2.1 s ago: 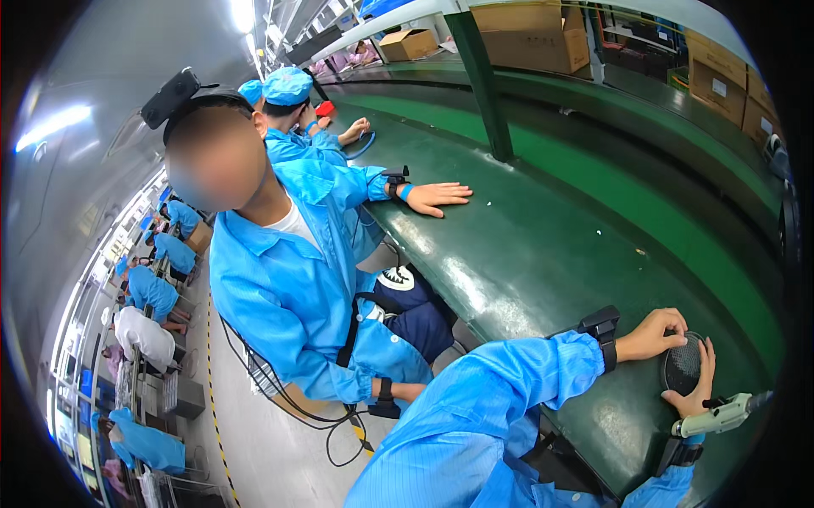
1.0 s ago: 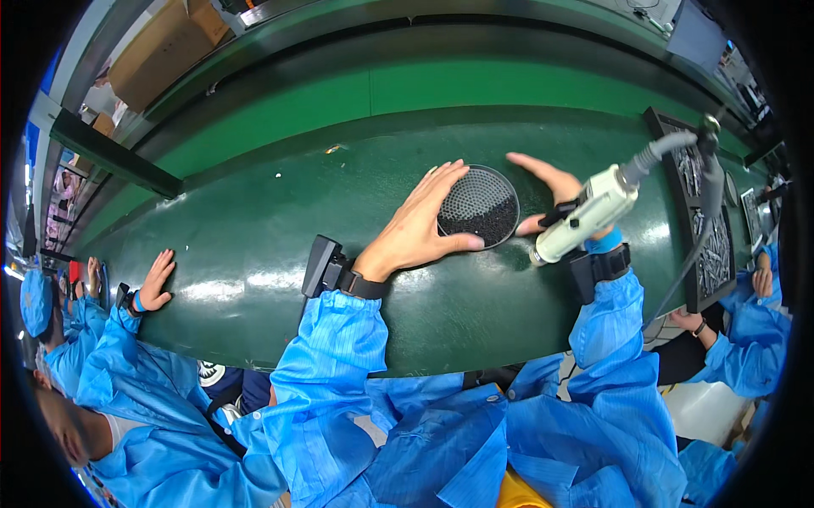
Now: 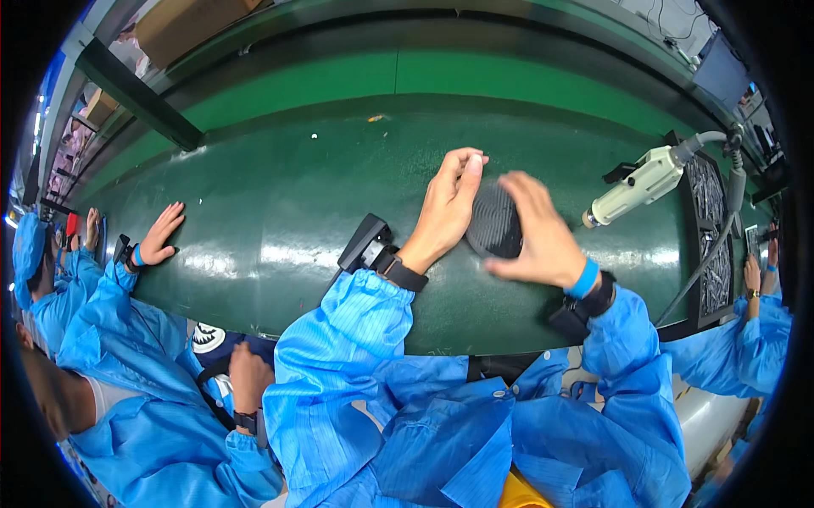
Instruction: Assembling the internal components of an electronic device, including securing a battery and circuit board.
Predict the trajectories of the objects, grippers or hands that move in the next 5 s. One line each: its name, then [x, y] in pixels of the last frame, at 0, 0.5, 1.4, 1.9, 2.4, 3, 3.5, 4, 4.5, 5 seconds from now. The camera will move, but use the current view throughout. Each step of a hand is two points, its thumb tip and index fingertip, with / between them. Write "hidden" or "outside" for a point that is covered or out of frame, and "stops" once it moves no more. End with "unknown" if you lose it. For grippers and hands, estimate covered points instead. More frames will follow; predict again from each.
right hand: [492, 262]/[508, 180] [513, 282]/[525, 206] [499, 294]/[513, 227] [500, 293]/[504, 222] [487, 288]/[481, 226] [496, 301]/[495, 249] [498, 289]/[498, 231] [481, 284]/[484, 228] [477, 264]/[480, 218] [479, 261]/[479, 216]

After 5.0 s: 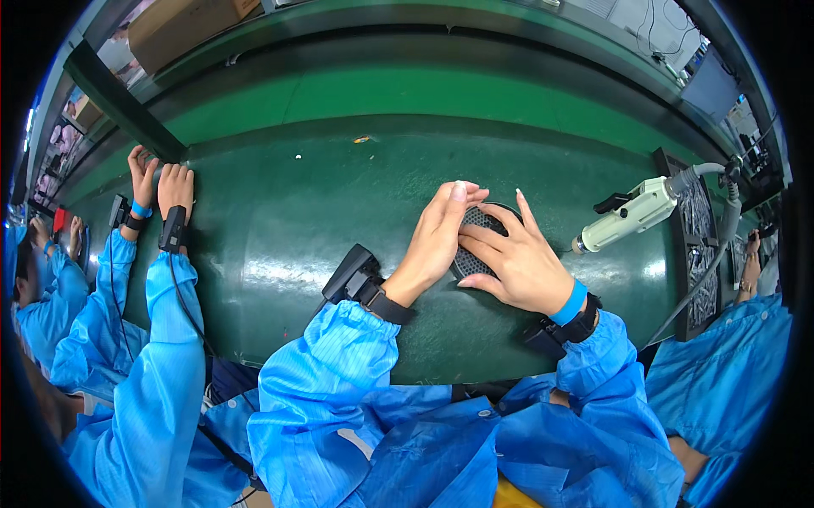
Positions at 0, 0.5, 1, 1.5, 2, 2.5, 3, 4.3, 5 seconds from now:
left hand: [454, 182]/[476, 186] [456, 183]/[478, 187] [452, 181]/[476, 186] [442, 192]/[463, 193] [448, 201]/[463, 200] [447, 208]/[463, 207] [472, 234]/[478, 209] [467, 227]/[476, 215] [471, 216]/[479, 216]
right hand: [465, 286]/[467, 241] [472, 271]/[479, 227] [486, 295]/[497, 232] [467, 302]/[488, 244] [434, 294]/[450, 239] [437, 298]/[455, 235] [442, 315]/[450, 255] [446, 326]/[444, 278] [467, 332]/[462, 296]

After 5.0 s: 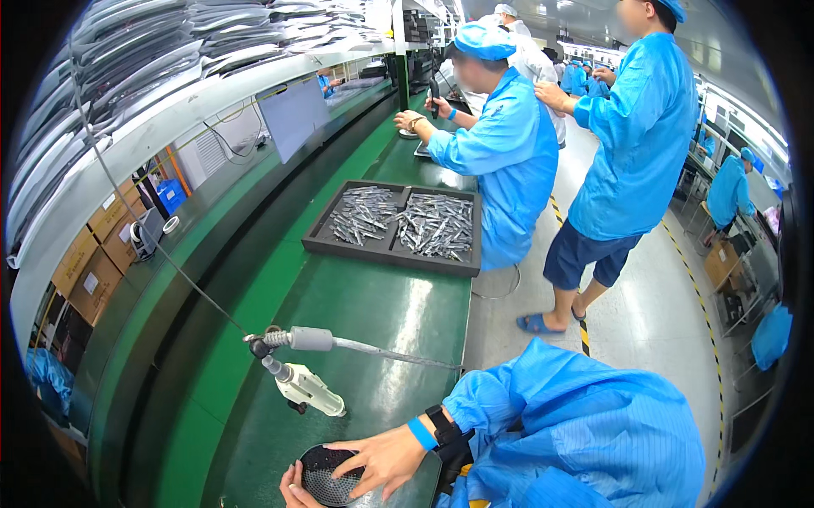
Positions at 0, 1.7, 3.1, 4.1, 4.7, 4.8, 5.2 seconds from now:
round perforated screw tray: [331, 475] [336, 473] [350, 473] [357, 481] stops
left hand: [291, 484]/[297, 469] [297, 477]/[295, 463] [342, 467]/[314, 449] [361, 478]/[322, 455] [368, 463]/[340, 447] [366, 465]/[338, 448] [378, 470]/[343, 444]
right hand: [389, 501]/[357, 499] [389, 478]/[347, 463] [396, 483]/[356, 464] [427, 497]/[392, 475] [416, 471]/[396, 457] [413, 465]/[396, 454] [404, 459]/[391, 450]

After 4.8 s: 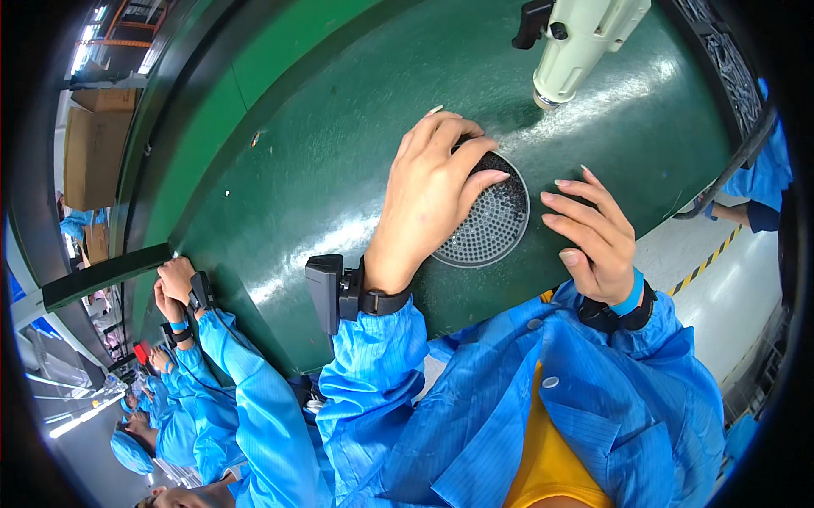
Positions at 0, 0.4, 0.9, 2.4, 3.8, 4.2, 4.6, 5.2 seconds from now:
left hand: [499, 192]/[489, 143] [506, 213]/[503, 144] [512, 211]/[507, 146] [483, 170]/[469, 137] [452, 186]/[442, 143] [453, 183]/[443, 142] [452, 185]/[440, 142] [462, 182]/[450, 140]
right hand: [552, 253]/[549, 218] [554, 236]/[548, 206] [562, 227]/[554, 204] [507, 252]/[496, 201] [506, 251]/[488, 199] [515, 247]/[495, 198] [511, 254]/[492, 207] [523, 268]/[509, 217]

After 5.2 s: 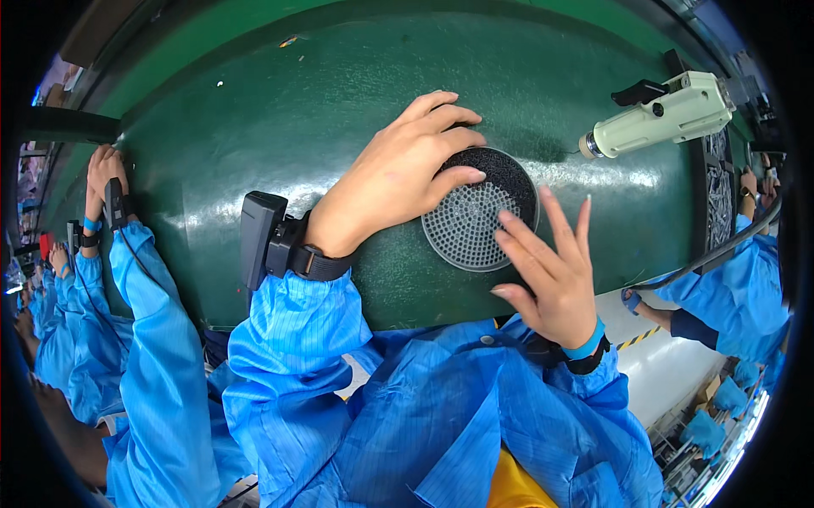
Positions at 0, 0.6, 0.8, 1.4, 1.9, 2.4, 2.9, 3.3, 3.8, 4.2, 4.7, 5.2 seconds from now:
round perforated screw tray: [480, 210] [476, 214] [478, 214] [475, 214] [473, 216] [475, 212] [470, 214] [547, 256] [596, 175] [599, 140] [620, 136] [620, 136]
cream electric screwdriver: [661, 116] [661, 116] [661, 116] [661, 116] [661, 116] [661, 116] [661, 116] [661, 116] [661, 116] [661, 116] [581, 89] [629, 96]
left hand: [470, 184]/[479, 141] [467, 145]/[470, 120] [463, 132]/[464, 114] unknown
right hand: [493, 288]/[501, 236] [489, 264]/[505, 192] [469, 272]/[470, 179] [459, 280]/[474, 188] [449, 288]/[459, 201] [513, 237]/[537, 164] [453, 275]/[472, 162] [522, 301]/[563, 219] [571, 214]/[614, 144] [570, 155]/[595, 85] [544, 144]/[525, 82] [577, 109]/[559, 75]

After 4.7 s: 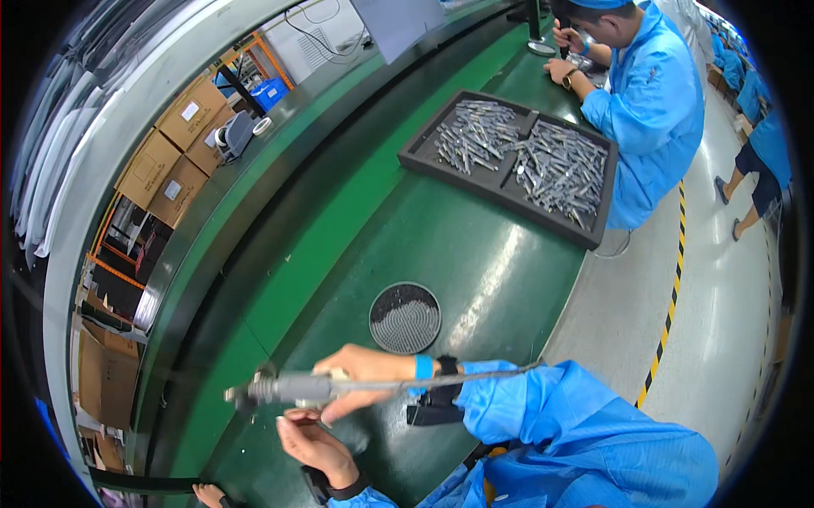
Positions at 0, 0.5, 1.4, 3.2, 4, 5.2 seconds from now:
cream electric screwdriver: [318, 387] [344, 344] [318, 371] [341, 351] [356, 290] [325, 363]
left hand: [282, 423]/[306, 418] [338, 387]/[352, 393] [335, 381]/[345, 383] [202, 506]/outside [293, 373]/[308, 374] [279, 379]/[292, 399]
right hand: [332, 420]/[315, 393] [333, 387]/[322, 370] [317, 400]/[308, 374] [331, 364]/[321, 339] [343, 307]/[334, 293] [323, 392]/[317, 355]

